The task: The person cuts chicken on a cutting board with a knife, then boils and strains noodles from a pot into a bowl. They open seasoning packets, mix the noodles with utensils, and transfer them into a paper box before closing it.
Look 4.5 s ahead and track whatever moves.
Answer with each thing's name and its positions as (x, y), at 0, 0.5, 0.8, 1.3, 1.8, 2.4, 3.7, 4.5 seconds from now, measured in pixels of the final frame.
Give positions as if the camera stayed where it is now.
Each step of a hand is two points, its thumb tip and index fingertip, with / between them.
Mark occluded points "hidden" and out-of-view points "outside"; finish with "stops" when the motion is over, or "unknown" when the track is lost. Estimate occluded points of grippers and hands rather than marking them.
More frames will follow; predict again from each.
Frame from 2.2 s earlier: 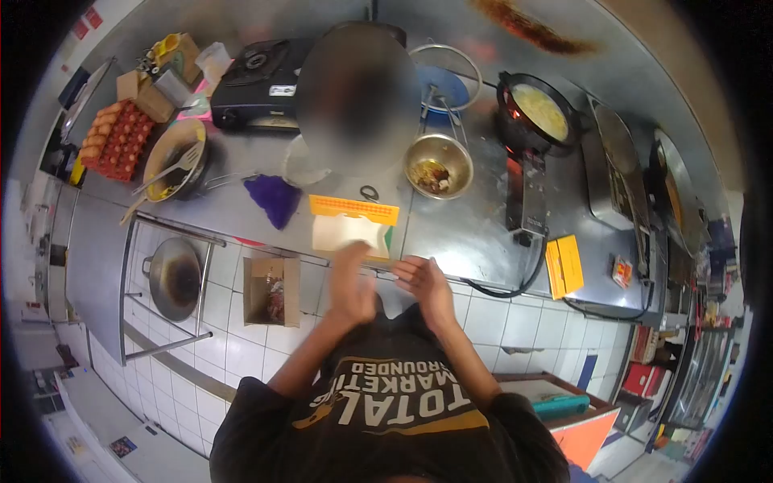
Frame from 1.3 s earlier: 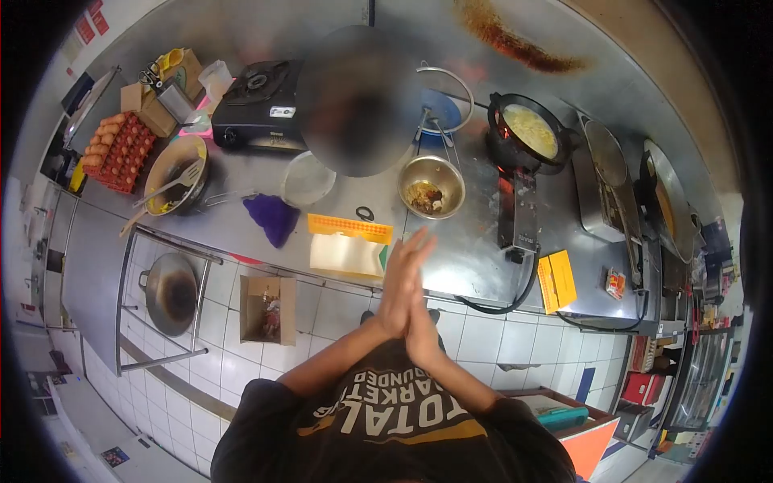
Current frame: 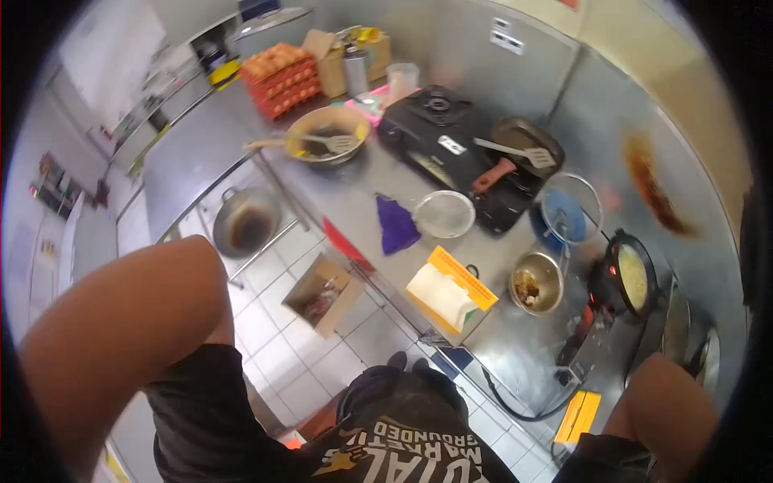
right hand: (689, 390)/(734, 326) (308, 296)/(287, 134) (149, 286)/(139, 254) (168, 348)/(173, 358) (137, 381)/(148, 391) (175, 445)/(183, 444) (96, 441)/(101, 445) (111, 471)/(115, 474)

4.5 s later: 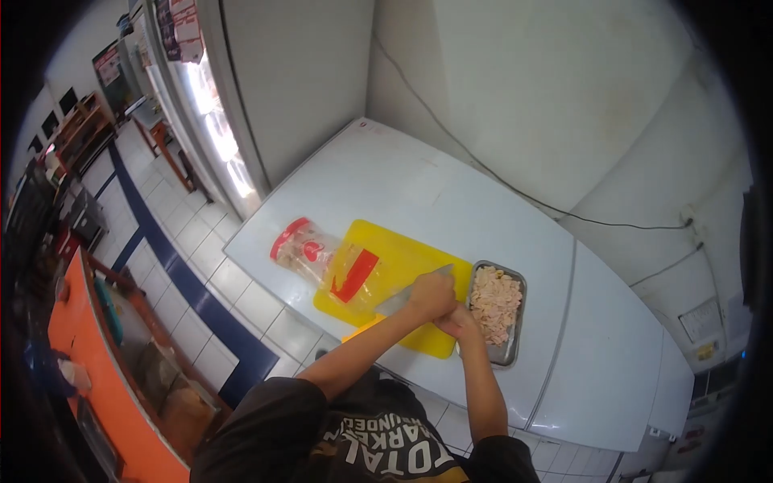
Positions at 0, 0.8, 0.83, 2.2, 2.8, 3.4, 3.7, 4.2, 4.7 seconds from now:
clear plastic bag with red print: (324, 260) (324, 260) (324, 260) (346, 250) (386, 245) (274, 280) (175, 472) hidden hidden
pile of raw chicken: (296, 249) (296, 249) (296, 249) (365, 291) (389, 290) (403, 288) stops
left hand: (445, 296)/(440, 291) (436, 343)/(440, 332) (435, 343)/(440, 331) (320, 224)/(320, 229) (383, 199)/(383, 207) (204, 285)/(213, 282) outside unknown
right hand: (439, 295)/(430, 294) (456, 285)/(424, 278) (452, 283)/(419, 277) (347, 275)/(347, 257) (390, 294)/(399, 273) (397, 312)/(398, 306) (305, 413)/(305, 402) (276, 471)/(281, 470) outside

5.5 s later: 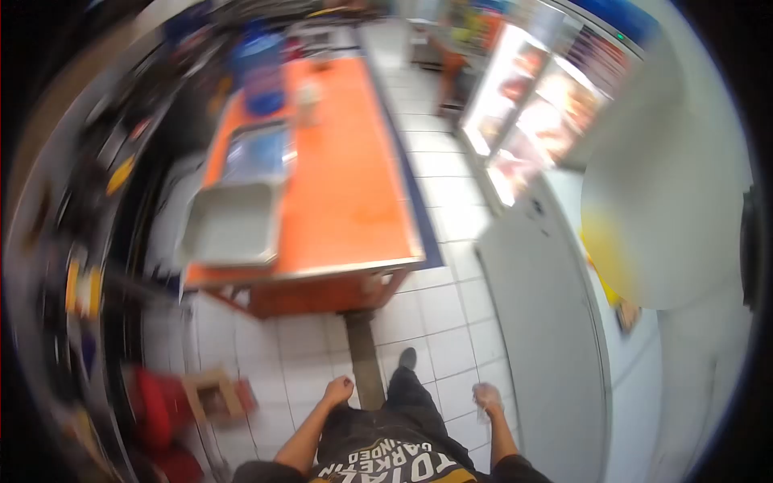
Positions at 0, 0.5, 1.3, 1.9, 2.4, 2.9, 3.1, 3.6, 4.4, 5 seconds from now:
yellow-handled knife: (601, 267) (601, 267) (602, 267) (603, 258) (605, 246) (612, 273) (614, 278) (608, 284) (612, 285) (612, 268)
small strip of raw chicken: hidden hidden hidden (628, 245) (620, 272) (621, 273) (620, 273) (615, 275) (620, 272) (624, 269)
left hand: (353, 383)/(351, 382) (513, 313)/(511, 309) (599, 262)/(602, 258) (604, 257)/(599, 255) (607, 246)/(603, 243) (613, 269)/(608, 266) (614, 273)/(610, 270) (608, 281)/(606, 275) (612, 283)/(609, 278) (612, 267)/(609, 264)
right hand: (474, 388)/(476, 393) (590, 328)/(587, 328) (609, 246)/(610, 252) (632, 248)/(630, 251) (620, 278)/(620, 281) (619, 280)/(619, 284) (618, 281)/(618, 284) (610, 286)/(611, 286) (617, 286)/(617, 286) (639, 301)/(641, 302)

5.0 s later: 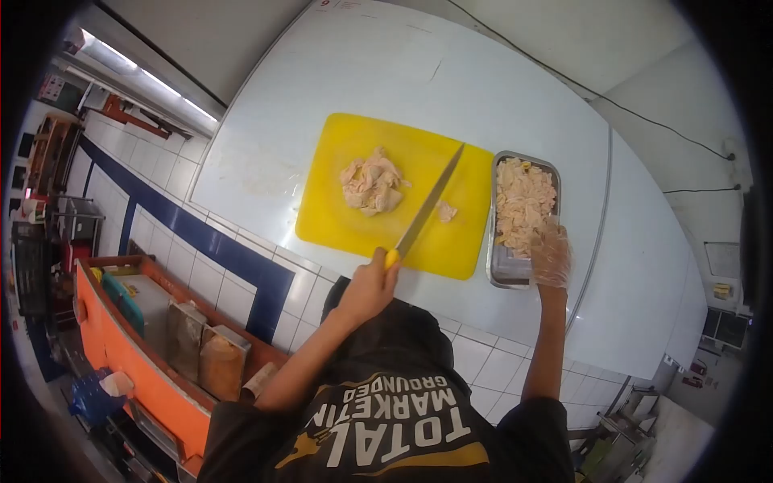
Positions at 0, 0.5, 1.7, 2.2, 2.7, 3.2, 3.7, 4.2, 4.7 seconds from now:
yellow-handled knife: (420, 216) (389, 230) (398, 238) (429, 219) (452, 193) (415, 208) (390, 223) (413, 219) (427, 216)
left hand: (399, 267)/(389, 261) (367, 282)/(356, 279) (373, 285)/(358, 284) (407, 264)/(393, 261) (433, 232)/(420, 226) (391, 263)/(378, 260) (369, 273)/(356, 271) (391, 265)/(375, 263) (403, 262)/(389, 260)
right hand: (537, 238)/(546, 226) (447, 216)/(454, 215) (445, 219)/(447, 220) (439, 222)/(446, 222) (449, 220)/(452, 219) (530, 240)/(540, 230) (428, 209)/(436, 209) (441, 223)/(445, 224) (441, 222)/(446, 222)

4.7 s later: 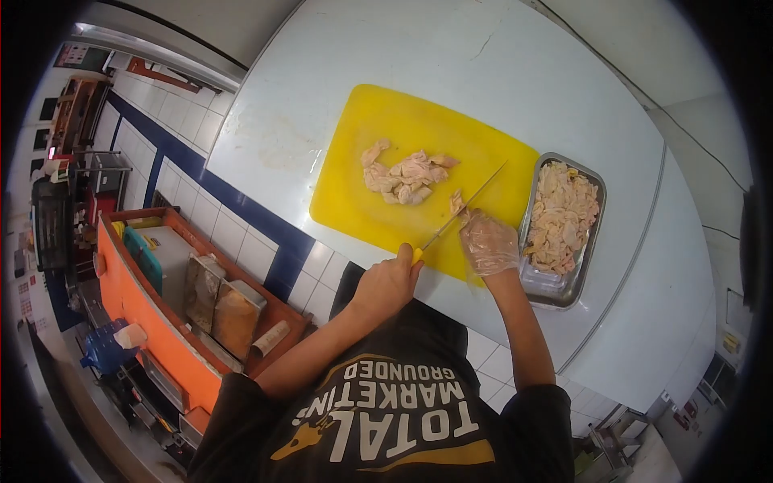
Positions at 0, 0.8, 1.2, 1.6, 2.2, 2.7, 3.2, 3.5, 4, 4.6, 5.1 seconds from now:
yellow-handled knife: (453, 217) (469, 211) (484, 197) (428, 210) (404, 209) (372, 208) (383, 235) (399, 237) (413, 234) (448, 221) (459, 217)
small strip of raw chicken: (458, 204) (465, 204) (462, 208) (467, 191) (494, 214) (521, 219) hidden hidden hidden hidden hidden
left hand: (418, 265)/(403, 260) (439, 252)/(426, 244) (451, 235)/(440, 228) (390, 262)/(381, 250) (370, 269)/(363, 264) (347, 275)/(338, 272) (352, 291)/(344, 288) (367, 286)/(357, 282) (379, 280)/(363, 277) (413, 268)/(398, 262) (425, 264)/(410, 258)
right hand: (468, 224)/(473, 223) (469, 227)/(475, 225) (466, 240)/(471, 235) (458, 209)/(464, 200) (570, 269)/(575, 265) (518, 228)/(523, 219) (438, 166)/(440, 160) (462, 196)/(471, 194) (473, 209)/(478, 217) stops

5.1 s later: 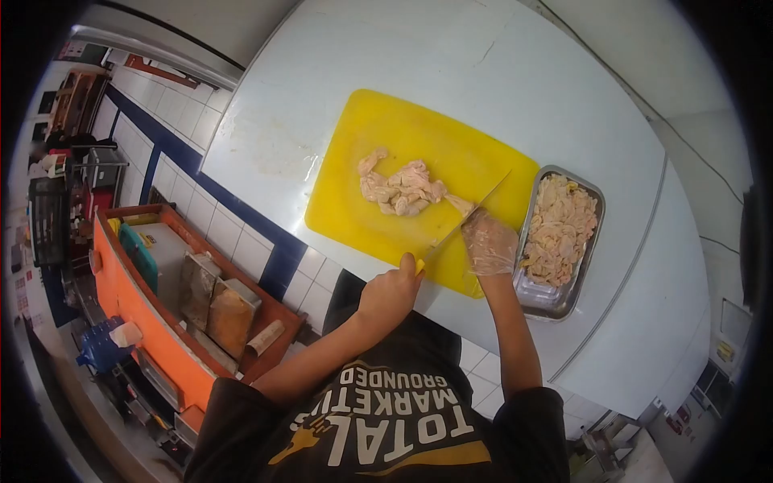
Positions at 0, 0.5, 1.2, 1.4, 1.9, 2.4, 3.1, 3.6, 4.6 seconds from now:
yellow-handled knife: (455, 229) (462, 216) (507, 242) (490, 241) (456, 250) (423, 236) (462, 238) (428, 163) (452, 244)
left hand: (420, 277)/(405, 270) (429, 259)/(414, 250) (462, 297)/(459, 273) (436, 286)/(438, 273) (410, 303)/(413, 290) (430, 326)/(432, 298) (467, 323)/(449, 282) (442, 252)/(421, 227) (425, 288)/(415, 279)
right hand: (468, 221)/(476, 226) (518, 247)/(523, 237) (499, 302)/(490, 288) (455, 297)/(448, 284) (401, 300)/(404, 276) unknown

